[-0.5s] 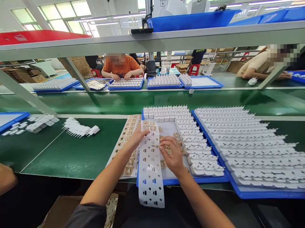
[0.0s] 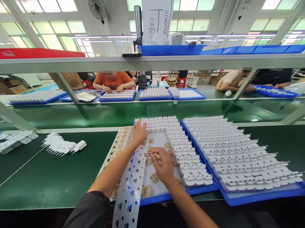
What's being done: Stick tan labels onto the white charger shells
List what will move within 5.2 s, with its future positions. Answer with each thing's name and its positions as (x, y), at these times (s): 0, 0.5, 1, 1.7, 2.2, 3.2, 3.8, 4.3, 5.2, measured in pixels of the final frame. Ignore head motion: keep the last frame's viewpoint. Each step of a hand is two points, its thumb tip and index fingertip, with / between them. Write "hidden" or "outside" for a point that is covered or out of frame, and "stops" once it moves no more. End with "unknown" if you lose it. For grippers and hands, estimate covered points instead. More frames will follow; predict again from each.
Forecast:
white charger shell: (146, 130) (146, 138) (142, 144) (145, 146) (145, 146) (138, 144) hidden hidden hidden
tan label: (147, 154) (146, 157) (146, 161) (145, 162) (151, 150) (152, 151) (146, 141) (146, 144) (149, 148)
left hand: (148, 132)/(147, 125) (147, 138)/(143, 131) (142, 143)/(142, 140) (145, 149)/(145, 144) (144, 147)/(146, 147) (144, 145)/(144, 146) (143, 144)/(144, 143) (145, 147)/(146, 146) (146, 149)/(147, 148)
right hand: (154, 154)/(151, 155) (152, 157)/(150, 157) (149, 160)/(148, 159) (149, 161)/(146, 161) (151, 156)/(150, 153) (153, 155)/(152, 149) (149, 161)/(146, 158) (151, 162)/(146, 160) (150, 163)/(146, 163)

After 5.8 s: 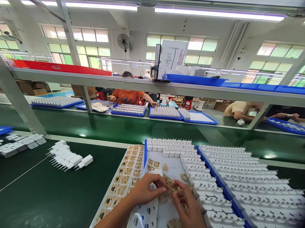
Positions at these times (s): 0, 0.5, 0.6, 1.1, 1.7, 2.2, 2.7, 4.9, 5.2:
white charger shell: hidden (157, 173) (157, 173) (157, 173) (157, 173) (157, 173) (157, 173) (162, 191) (162, 186)
tan label: (169, 189) (170, 189) (170, 189) (171, 190) (171, 189) (170, 188) (183, 184) hidden hidden
left hand: (166, 189)/(166, 189) (167, 191)/(167, 191) (167, 192)/(167, 191) (168, 194)/(169, 190) (169, 196)/(170, 190) (168, 196)/(169, 188) (152, 170)/(151, 162) (161, 188)/(164, 179) (165, 181)/(168, 172)
right hand: (175, 193)/(174, 182) (173, 194)/(171, 192) (173, 193)/(172, 193) (175, 189)/(173, 186) (176, 189)/(173, 187) (174, 189)/(174, 181) (180, 185)/(178, 183) (169, 207)/(167, 204) (171, 207)/(169, 205)

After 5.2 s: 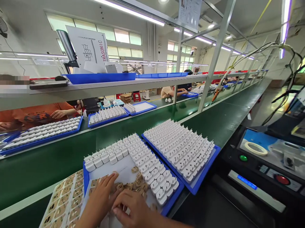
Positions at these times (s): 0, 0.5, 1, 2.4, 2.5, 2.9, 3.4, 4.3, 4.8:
white charger shell: (105, 199) (106, 190) (106, 183) (107, 189) (108, 190) (111, 192) (112, 191) (113, 194) (112, 195)
tan label: hidden (109, 215) (108, 216) (119, 194) (120, 194) (118, 196) (116, 199) (119, 194) (117, 195)
left hand: (116, 187)/(119, 175) (109, 190)/(112, 180) (109, 187)/(107, 177) (112, 196)/(109, 183) (112, 197)/(111, 184) (115, 198)/(115, 185) (117, 199)/(117, 183) (120, 202)/(118, 186) (120, 202)/(118, 187)
right hand: (114, 214)/(113, 213) (113, 213)/(111, 213) (115, 211)/(112, 208) (123, 193)/(122, 192) (123, 192)/(122, 191) (123, 189)/(123, 188) (118, 198)/(119, 197) (123, 187)/(123, 185) (123, 189)/(123, 186)

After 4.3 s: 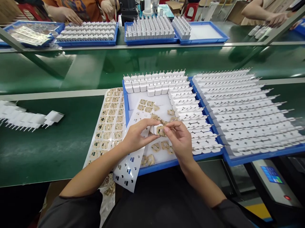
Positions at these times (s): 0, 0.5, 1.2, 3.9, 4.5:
right hand: (166, 128)/(166, 126) (164, 129)/(165, 126) (163, 129)/(164, 126) (158, 133)/(158, 120) (160, 133)/(157, 120)

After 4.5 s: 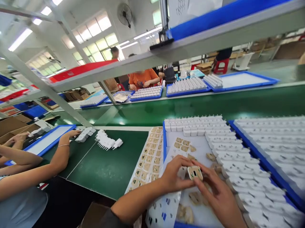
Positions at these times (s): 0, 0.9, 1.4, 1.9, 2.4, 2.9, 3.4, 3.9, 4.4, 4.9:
white backing sheet with a few tan labels: (171, 190) (171, 190) (171, 190) (171, 190) (171, 190) (171, 190) (168, 188) (165, 185) (165, 180) (186, 199)
white charger shell: (194, 173) (196, 178) (194, 173) (188, 163) (153, 132) (117, 141) stops
tan label: (195, 173) (196, 181) (194, 176) hidden hidden hidden hidden hidden hidden hidden
left hand: (200, 185)/(193, 166) (197, 184)/(198, 175) (199, 184)/(195, 170) (192, 171)/(188, 160) (155, 137)/(151, 130) (124, 141)/(121, 139) (175, 147)/(169, 144) (171, 147)/(169, 141) (170, 143)/(168, 134) (190, 157)/(188, 150)
right hand: (196, 177)/(192, 161) (199, 176)/(195, 172) (201, 173)/(197, 165) (208, 176)/(205, 173) (199, 172)/(195, 165) (192, 179)/(188, 177) (194, 180)/(188, 179) (193, 181)/(188, 180) (195, 180)/(189, 178) (201, 155)/(198, 147)

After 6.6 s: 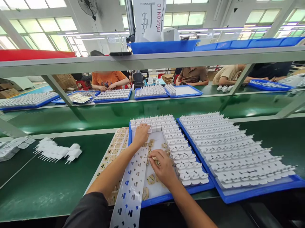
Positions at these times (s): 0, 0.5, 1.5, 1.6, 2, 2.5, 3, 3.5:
white charger shell: (148, 129) (150, 147) (153, 154) stops
left hand: (148, 133)/(149, 130) (148, 149)/(148, 142) (151, 161)/(153, 149) stops
right hand: (152, 158)/(149, 159) (152, 159)/(152, 159) (158, 152)/(158, 152) stops

